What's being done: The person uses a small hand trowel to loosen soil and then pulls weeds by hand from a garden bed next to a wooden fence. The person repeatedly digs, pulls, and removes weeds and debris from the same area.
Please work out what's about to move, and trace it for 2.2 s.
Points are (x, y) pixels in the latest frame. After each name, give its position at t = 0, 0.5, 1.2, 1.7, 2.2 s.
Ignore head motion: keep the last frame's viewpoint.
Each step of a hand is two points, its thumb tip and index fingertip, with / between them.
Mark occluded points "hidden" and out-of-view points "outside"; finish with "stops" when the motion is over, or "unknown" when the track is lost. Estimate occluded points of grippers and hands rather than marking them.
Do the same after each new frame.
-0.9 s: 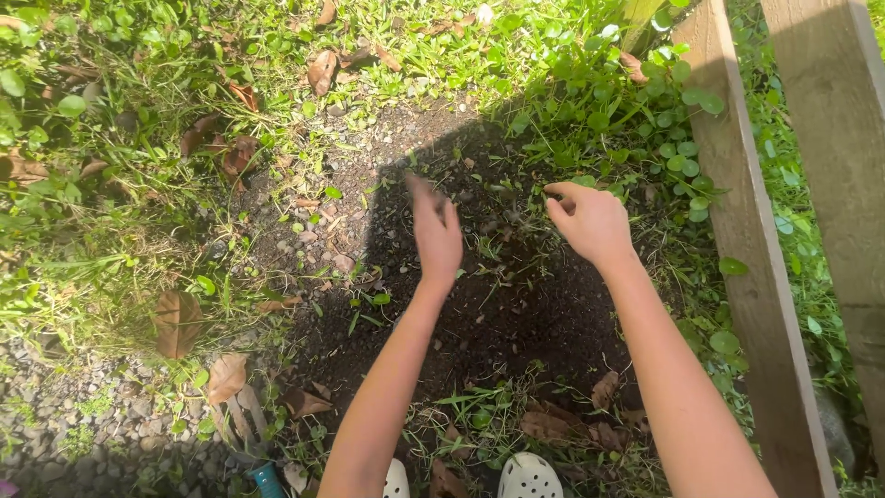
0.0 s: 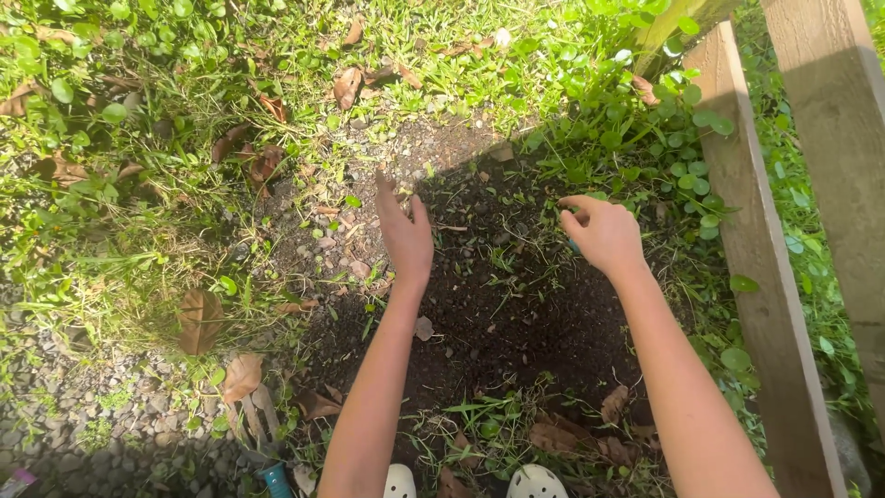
flat pinkish-brown stone: (423, 328) (413, 237) (399, 114) (390, 144) (390, 144)
left hand: (411, 199)/(380, 179) (420, 320)/(420, 319) (417, 194)/(404, 179) (461, 246)/(468, 208) (468, 284)/(476, 291)
right hand: (565, 213)/(561, 202) (564, 219)/(563, 207) (555, 215)/(559, 183) (563, 208)/(565, 189) (565, 209)/(565, 199)

